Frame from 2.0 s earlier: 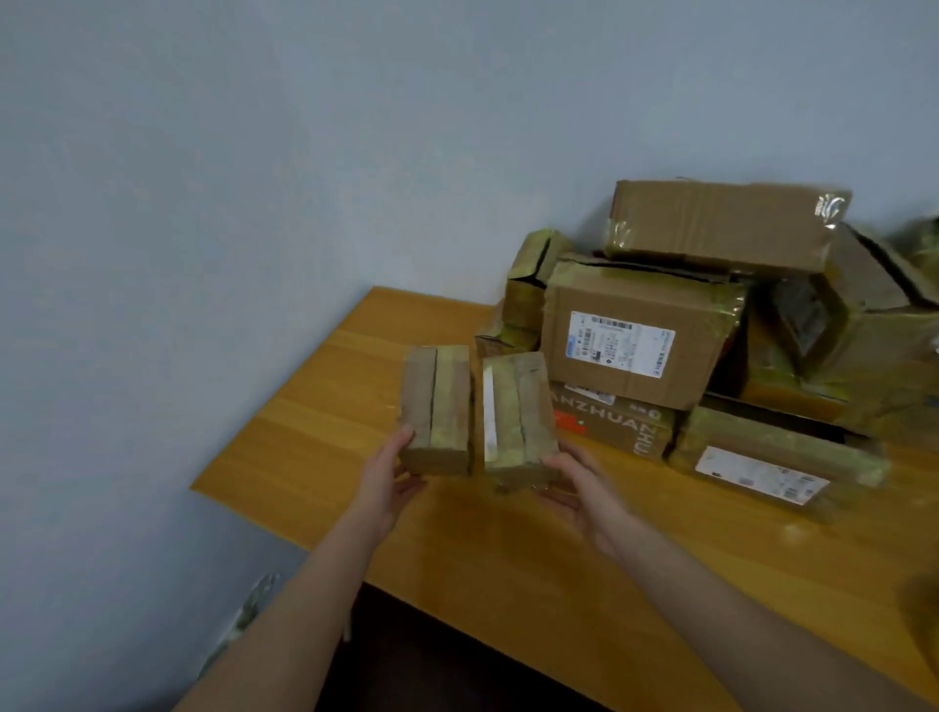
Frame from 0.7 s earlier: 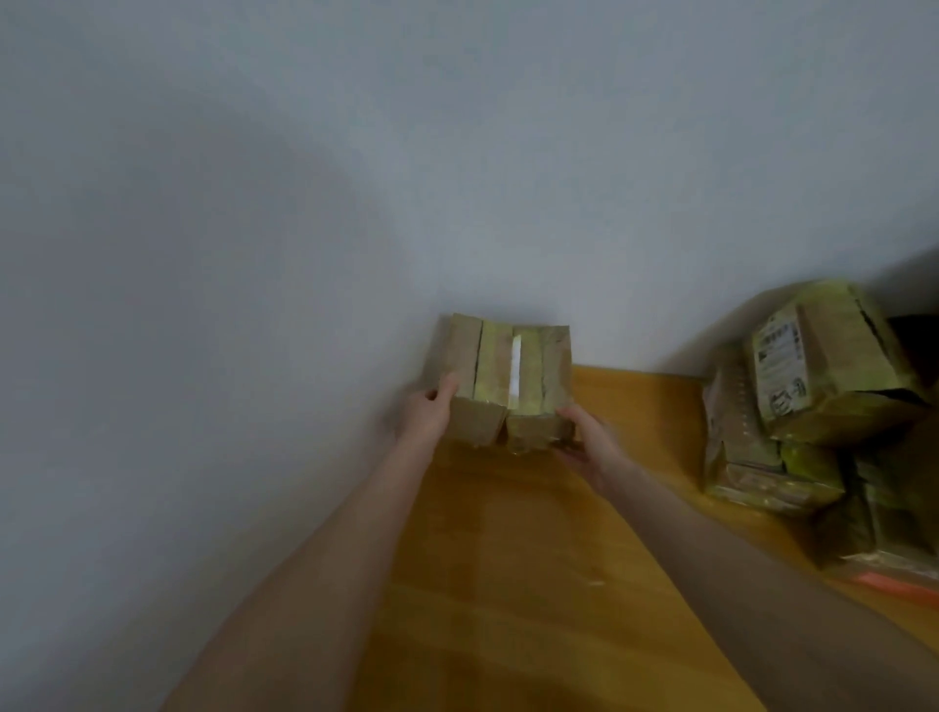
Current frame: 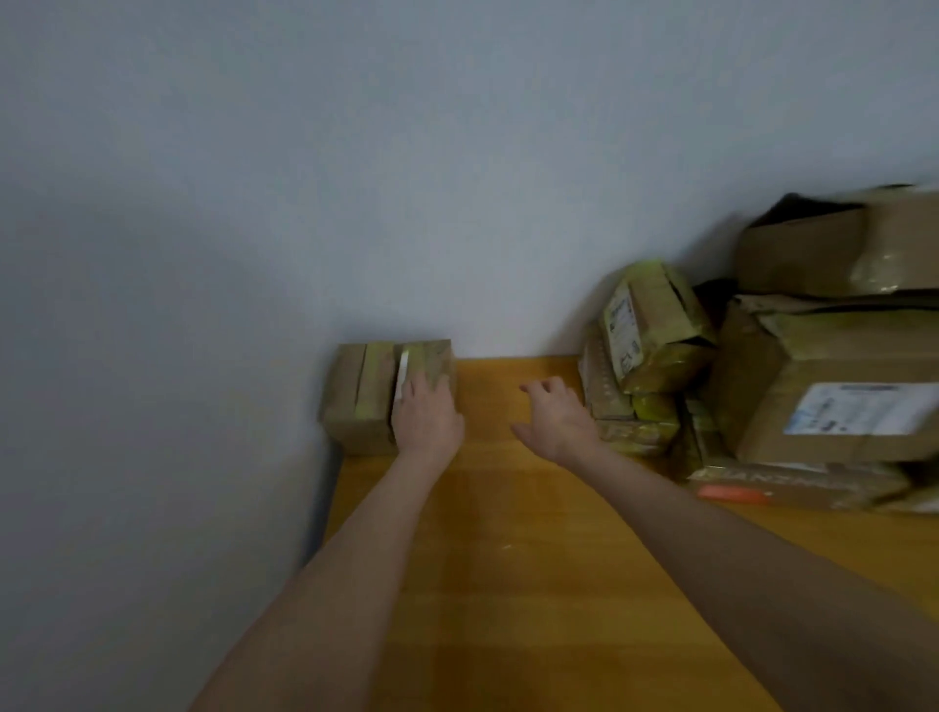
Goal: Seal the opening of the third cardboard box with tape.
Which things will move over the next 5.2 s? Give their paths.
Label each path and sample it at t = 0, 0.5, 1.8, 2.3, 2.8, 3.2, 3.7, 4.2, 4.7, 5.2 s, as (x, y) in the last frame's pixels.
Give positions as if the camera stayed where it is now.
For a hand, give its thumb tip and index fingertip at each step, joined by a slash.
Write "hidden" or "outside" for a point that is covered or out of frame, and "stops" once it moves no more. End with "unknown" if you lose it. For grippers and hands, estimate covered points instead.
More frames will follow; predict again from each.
long narrow cardboard box with white label: (918, 492) (918, 492) outside outside outside outside outside outside outside outside
left hand: (451, 404)/(441, 371) (679, 415)/(659, 389) outside outside outside outside outside outside outside outside
right hand: (512, 418)/(524, 379) (772, 458)/(746, 405) outside outside outside outside outside outside outside outside

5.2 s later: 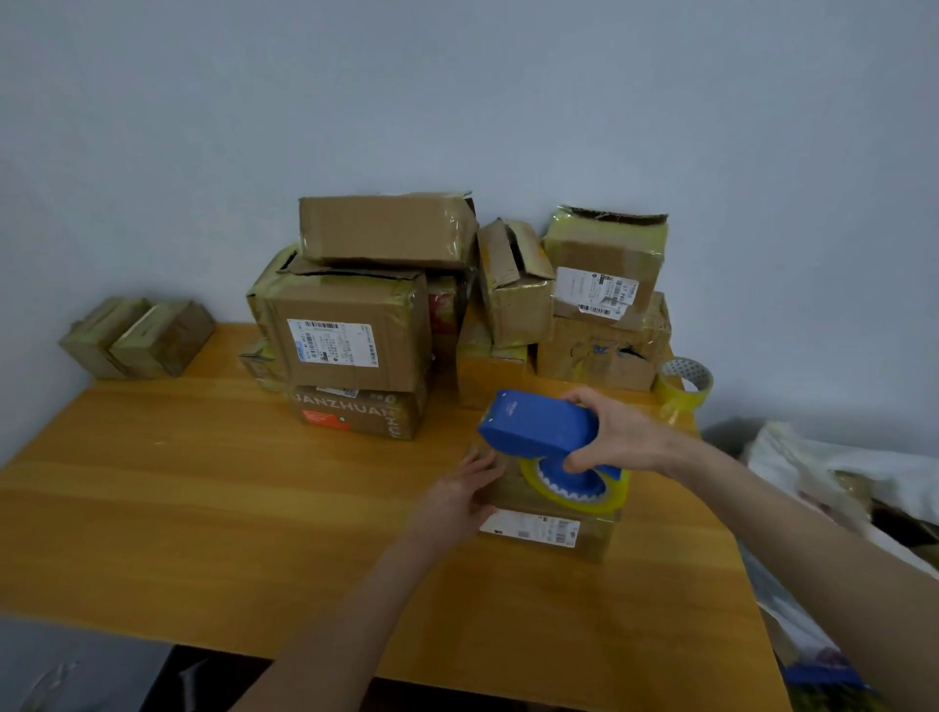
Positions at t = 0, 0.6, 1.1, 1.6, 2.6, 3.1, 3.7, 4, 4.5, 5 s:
long narrow cardboard box with white label: (543, 509) (533, 512) (533, 512) (533, 512) (533, 512) (539, 515) (536, 508) (509, 497) stops
blue tape dispenser with yellowish tape roll: (559, 448) (563, 453) (551, 455) (545, 446) (546, 463) (556, 462) (624, 484) (599, 476) (617, 471) (628, 482)
left hand: (489, 502)/(504, 461) (496, 428)/(504, 442) (476, 442)/(480, 447) (441, 437)/(441, 444) (448, 469)/(438, 436) (491, 509)/(486, 451) (520, 511)/(530, 453) (500, 507)/(502, 446) (518, 521)/(501, 445) (534, 534)/(525, 448)
right hand: (563, 466)/(554, 412) (579, 479)/(560, 420) (563, 476)/(543, 420) (551, 460)/(527, 399) (538, 469)/(523, 413) (547, 474)/(530, 411) (607, 489)/(580, 429) (580, 485)/(563, 419) (608, 481)/(579, 420) (617, 494)/(591, 438)

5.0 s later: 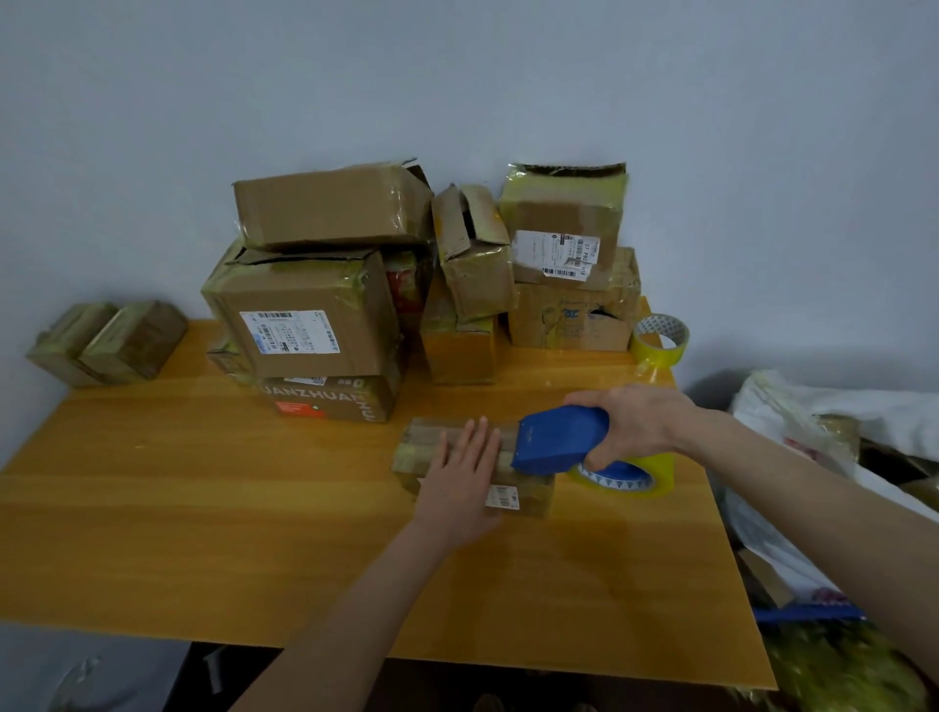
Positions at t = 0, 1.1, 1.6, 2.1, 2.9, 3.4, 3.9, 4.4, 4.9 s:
long narrow cardboard box with white label: (474, 468) (462, 461) (463, 459) (462, 458) (463, 460) (463, 459) (521, 452) (518, 434) (512, 444)
blue tape dispenser with yellowish tape roll: (587, 448) (603, 470) (634, 463) (615, 481) (610, 482) (616, 434) (619, 408) (608, 404) (602, 422)
left hand: (506, 506)/(491, 421) (506, 500)/(499, 420) (513, 502)/(511, 422) (533, 465)/(521, 424) (530, 468)/(525, 426) (541, 470)/(510, 420) (542, 523)/(547, 458) (533, 504)/(536, 433) (525, 390)/(532, 397)
right hand: (579, 460)/(554, 406) (600, 485)/(579, 426) (643, 478)/(611, 417) (623, 502)/(592, 447) (608, 489)/(581, 439) (601, 444)/(604, 403) (615, 416)/(613, 370) (620, 426)/(601, 363) (636, 451)/(590, 377)

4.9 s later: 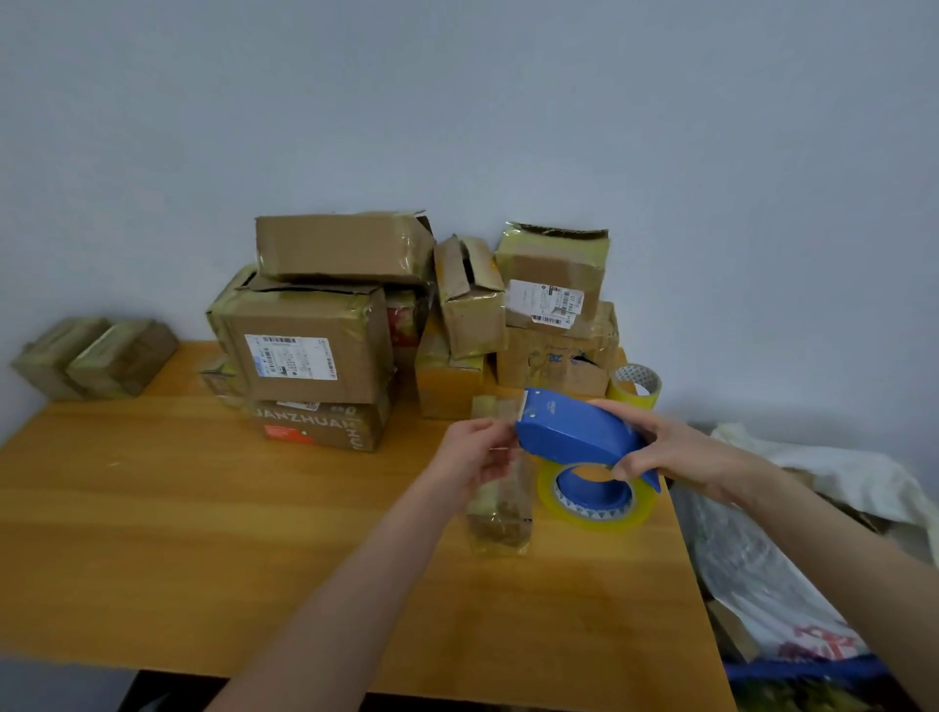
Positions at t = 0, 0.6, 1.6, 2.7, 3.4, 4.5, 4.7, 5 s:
long narrow cardboard box with white label: (500, 480) (500, 480) (500, 480) (510, 467) (513, 465) (508, 464) stops
blue tape dispenser with yellowish tape roll: (585, 454) (583, 484) (597, 519) (605, 526) (614, 535) (586, 503) (582, 505) (589, 511)
left hand: (515, 423)/(521, 431) (492, 467)/(495, 468) (444, 504)/(446, 520) (487, 541)/(517, 486) (486, 539)/(517, 483) (509, 519)/(518, 483) (509, 500)/(509, 475) (508, 505)/(509, 471)
right hand: (615, 480)/(576, 412) (583, 510)/(557, 448) (605, 542)/(577, 477) (606, 556)/(581, 493) (617, 556)/(591, 503) (575, 480)/(586, 477) (579, 474)/(587, 491) (598, 477)/(608, 479)

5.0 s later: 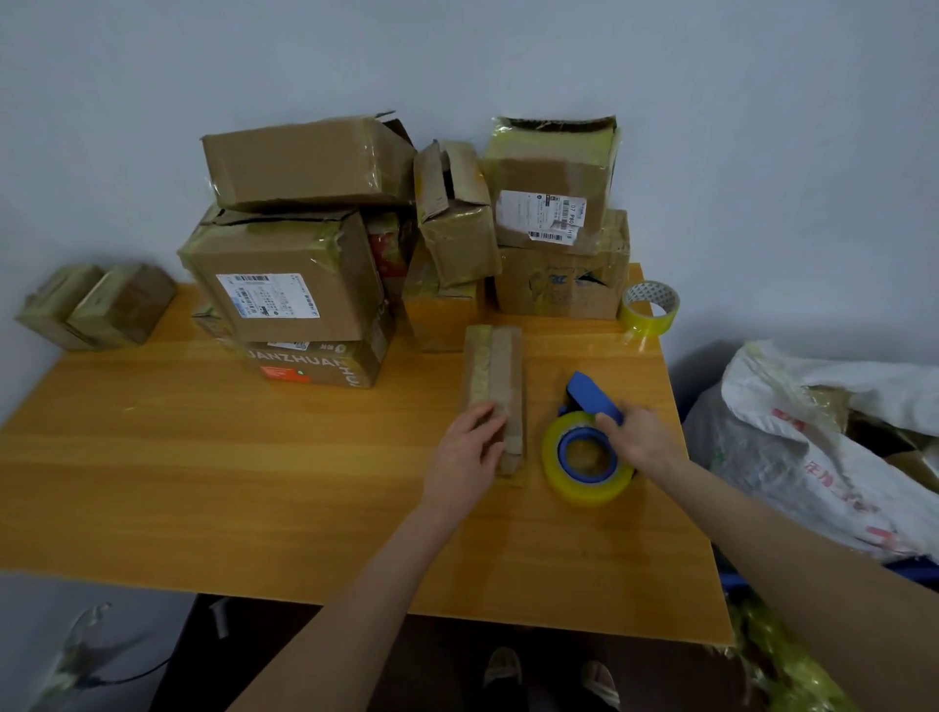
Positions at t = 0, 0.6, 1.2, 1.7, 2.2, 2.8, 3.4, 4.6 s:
long narrow cardboard box with white label: (491, 398) (495, 399) (500, 398) (497, 390) (495, 392) (501, 387) (457, 380) (481, 404)
left hand: (499, 439)/(501, 405) (471, 431)/(446, 414) (482, 454)/(469, 443) (505, 468)/(461, 409) (495, 429)/(467, 408) (494, 444)/(448, 378) (448, 406)/(418, 369) (488, 467)/(485, 404)
right hand: (598, 407)/(612, 408) (504, 427)/(534, 399) (517, 456)/(527, 402) (499, 465)/(522, 412) (496, 459)/(515, 419) (521, 444)/(538, 385) (467, 431)/(515, 377) (567, 413)/(593, 420)

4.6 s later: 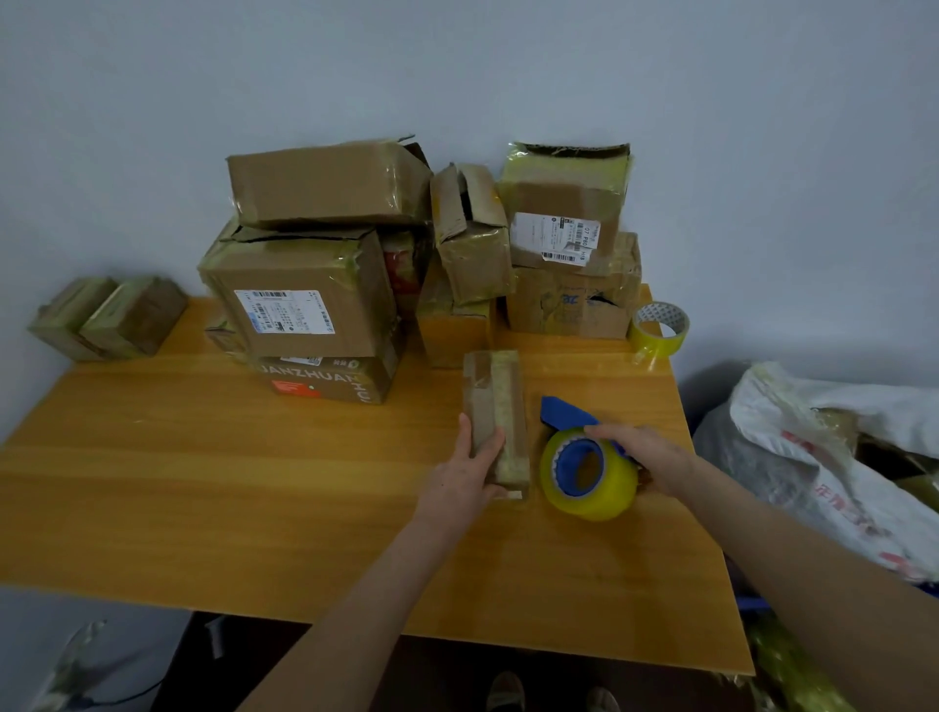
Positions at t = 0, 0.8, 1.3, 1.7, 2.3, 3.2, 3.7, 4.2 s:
blue tape dispenser with yellowish tape roll: (588, 460) (587, 414) (569, 432) (558, 437) (625, 472) (596, 490) (596, 492) (651, 509)
left hand: (502, 486)/(499, 423) (469, 363)/(490, 387) (469, 392)/(489, 415) (476, 418)/(484, 430) (395, 450)/(398, 464) (448, 465)/(446, 477) (517, 488)/(526, 439) (500, 515)/(513, 448)
right hand: (581, 434)/(606, 441) (608, 441)/(591, 383) (593, 468)/(570, 401) (567, 477)/(559, 398) (645, 503)/(623, 435) (614, 523)/(597, 469) (595, 528)/(588, 450) (659, 533)/(631, 451)

